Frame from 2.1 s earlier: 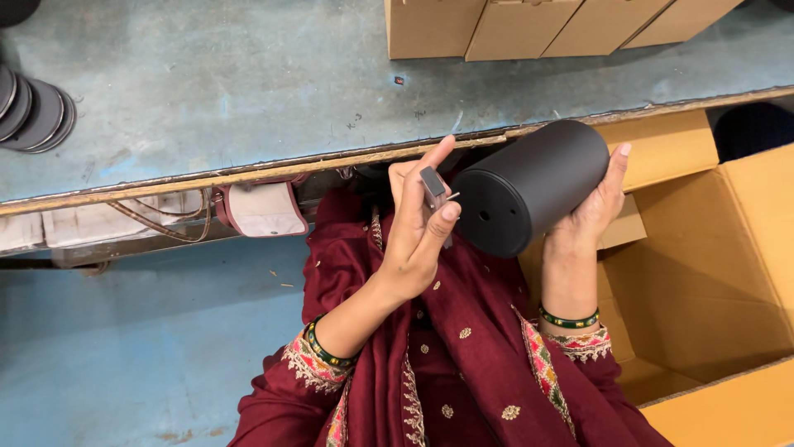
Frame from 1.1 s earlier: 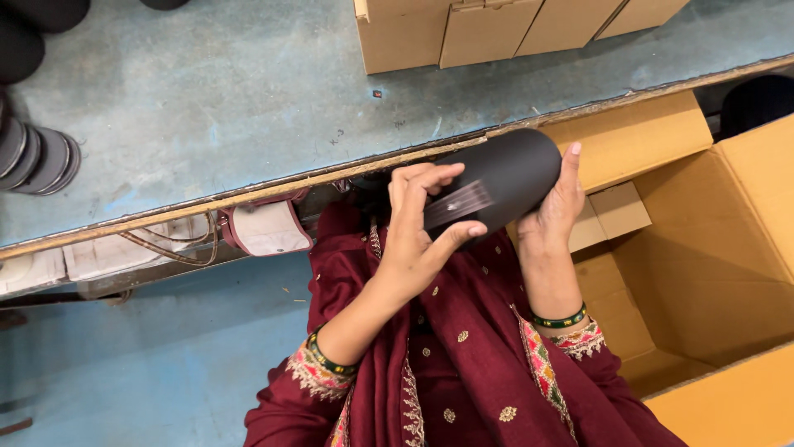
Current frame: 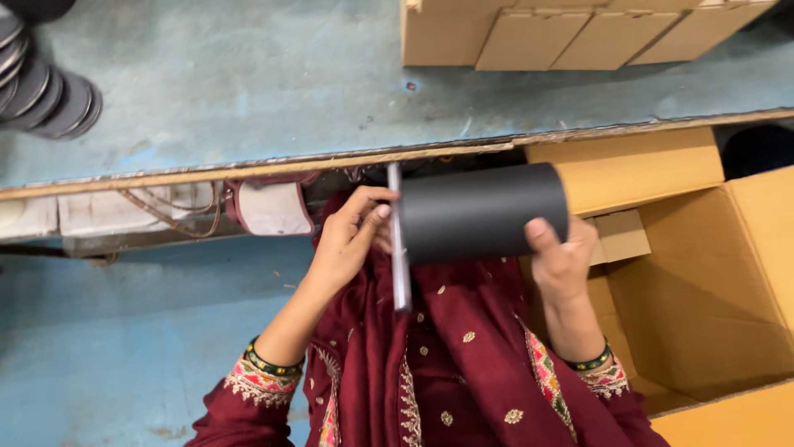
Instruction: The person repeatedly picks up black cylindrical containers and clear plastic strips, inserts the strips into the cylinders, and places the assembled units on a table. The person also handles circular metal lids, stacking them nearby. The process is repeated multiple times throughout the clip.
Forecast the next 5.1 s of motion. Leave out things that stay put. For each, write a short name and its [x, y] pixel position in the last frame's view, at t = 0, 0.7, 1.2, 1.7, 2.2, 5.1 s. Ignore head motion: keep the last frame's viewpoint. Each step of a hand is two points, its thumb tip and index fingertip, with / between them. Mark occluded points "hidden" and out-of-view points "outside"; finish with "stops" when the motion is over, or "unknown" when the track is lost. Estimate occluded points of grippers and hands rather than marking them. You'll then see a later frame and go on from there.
clear plastic strip tool with two pins: [398, 236] [429, 221] [432, 206] [436, 221] [407, 197] hidden
black cylindrical container: [484, 214] [512, 202] [523, 198] [523, 198] [497, 205] hidden
round metal lid: [402, 221] [438, 208] [449, 206] [450, 205] [406, 203] hidden
left hand: [386, 212]/[395, 197] [418, 200]/[423, 181] [437, 215]/[422, 179] [432, 233]/[429, 192] [401, 204]/[416, 189] unknown
right hand: [535, 223]/[526, 216] [581, 201]/[564, 185] [589, 198]/[570, 184] [593, 195]/[573, 184] [540, 233]/[551, 223] [493, 115]/[498, 113]

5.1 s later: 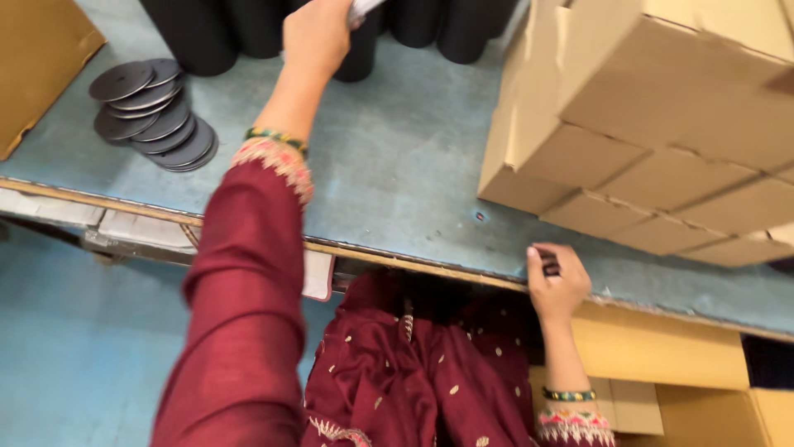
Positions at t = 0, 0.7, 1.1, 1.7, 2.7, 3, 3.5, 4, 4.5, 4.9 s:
clear plastic strip tool with two pins: hidden [514, 243] [506, 310] [505, 320] [535, 348] [533, 342] [526, 366] [524, 383] [508, 332] [502, 352]
black cylindrical container: hidden [500, 369] [572, 334] [563, 339] [549, 336] [537, 340] [529, 330] [529, 335] [533, 337] [540, 342]
round metal lid: hidden hidden [513, 331] [510, 338] [511, 347] [508, 351] [498, 337] [499, 347] [500, 339] [509, 344]
right hand: [534, 250]/[538, 249] [598, 350]/[583, 361] [677, 352]/[641, 328] [661, 348]/[625, 325] [634, 340]/[601, 316] [614, 335]/[576, 306] [611, 340]/[577, 320] [613, 340]/[579, 322] [613, 344]/[583, 325] [619, 347]/[589, 326]

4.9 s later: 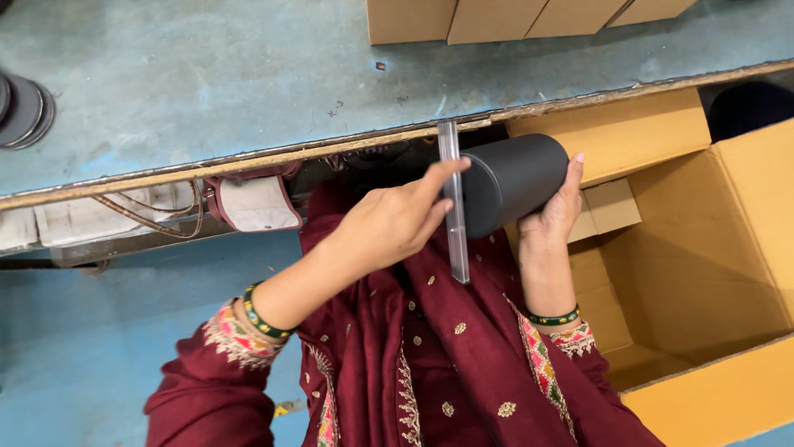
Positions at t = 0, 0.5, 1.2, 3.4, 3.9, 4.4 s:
clear plastic strip tool with two pins: [453, 201] [474, 207] [433, 210] hidden hidden hidden
black cylindrical container: [509, 184] [503, 177] [530, 181] hidden hidden hidden
round metal lid: [471, 195] [458, 196] [427, 211] hidden hidden hidden
left hand: [446, 210]/[458, 161] [457, 214]/[444, 186] [420, 213]/[437, 213] unknown
right hand: [583, 157]/[552, 149] [590, 151]/[557, 145] [651, 168]/[608, 193] [455, 86]/[456, 91] [447, 101]/[454, 106] [414, 113]/[421, 117]

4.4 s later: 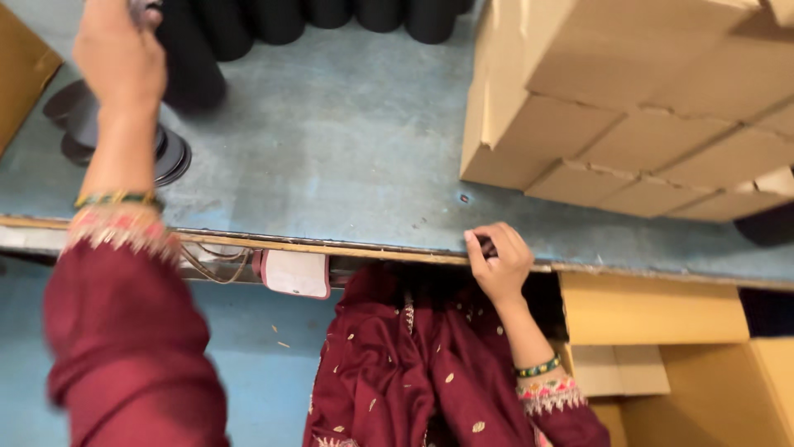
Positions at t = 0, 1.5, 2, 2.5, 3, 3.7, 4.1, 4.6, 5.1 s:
clear plastic strip tool with two pins: hidden [466, 317] [481, 327] [486, 331] [491, 338] [454, 313] [477, 345] [476, 323] [460, 366]
black cylindrical container: hidden [556, 306] [561, 312] [561, 313] [549, 312] [523, 299] [546, 310] [568, 309] [535, 330]
round metal lid: hidden [494, 320] [497, 330] [494, 335] [502, 334] [459, 317] [478, 335] [482, 326] hidden
right hand: [470, 232]/[476, 237] [663, 300]/[625, 283] [673, 307]/[628, 285] [666, 307]/[625, 290] [650, 301]/[611, 282] [640, 302]/[602, 292] [660, 316]/[615, 304] [692, 325]/[644, 330] [595, 430]/[593, 373]

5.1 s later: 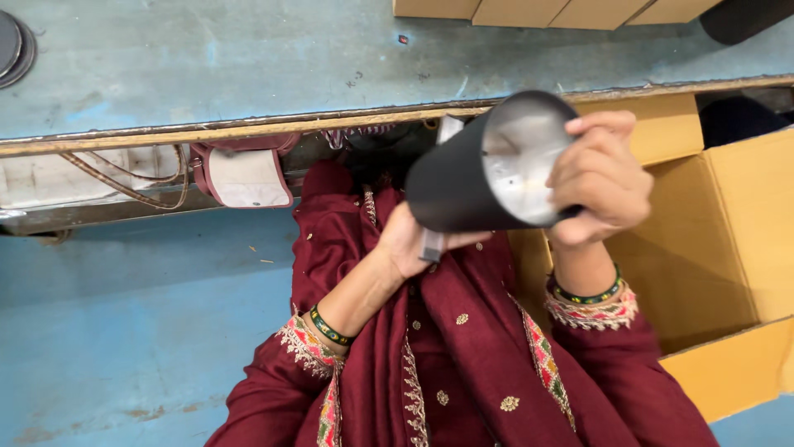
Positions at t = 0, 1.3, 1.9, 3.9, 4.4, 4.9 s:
clear plastic strip tool with two pins: [434, 236] [376, 165] [379, 221] outside hidden hidden
black cylindrical container: [494, 165] [450, 192] [699, 120] hidden hidden hidden
round metal lid: hidden hidden [380, 228] outside hidden hidden
left hand: [428, 187]/[458, 184] [375, 198]/[386, 184] [346, 196]/[398, 201] outside unknown
right hand: [557, 240]/[555, 197] [467, 247]/[475, 229] [688, 164]/[726, 155] [620, 63]/[644, 45] [462, 90]/[465, 64] [478, 116]/[479, 105]

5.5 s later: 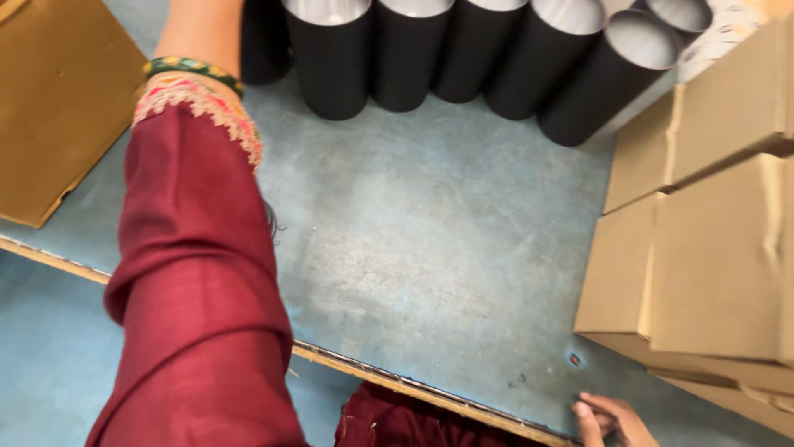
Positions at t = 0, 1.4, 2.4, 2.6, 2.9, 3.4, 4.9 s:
clear plastic strip tool with two pins: hidden [462, 185] outside outside outside outside outside
black cylindrical container: hidden [523, 261] outside outside outside outside outside
black cylindrical container: hidden [453, 256] [447, 303] stops
left hand: [257, 33]/[246, 19] [446, 232]/[451, 166] [503, 446]/[524, 394] outside/[544, 442] outside outside outside
right hand: [584, 402]/[590, 395] [538, 322]/[590, 287] outside outside outside outside outside

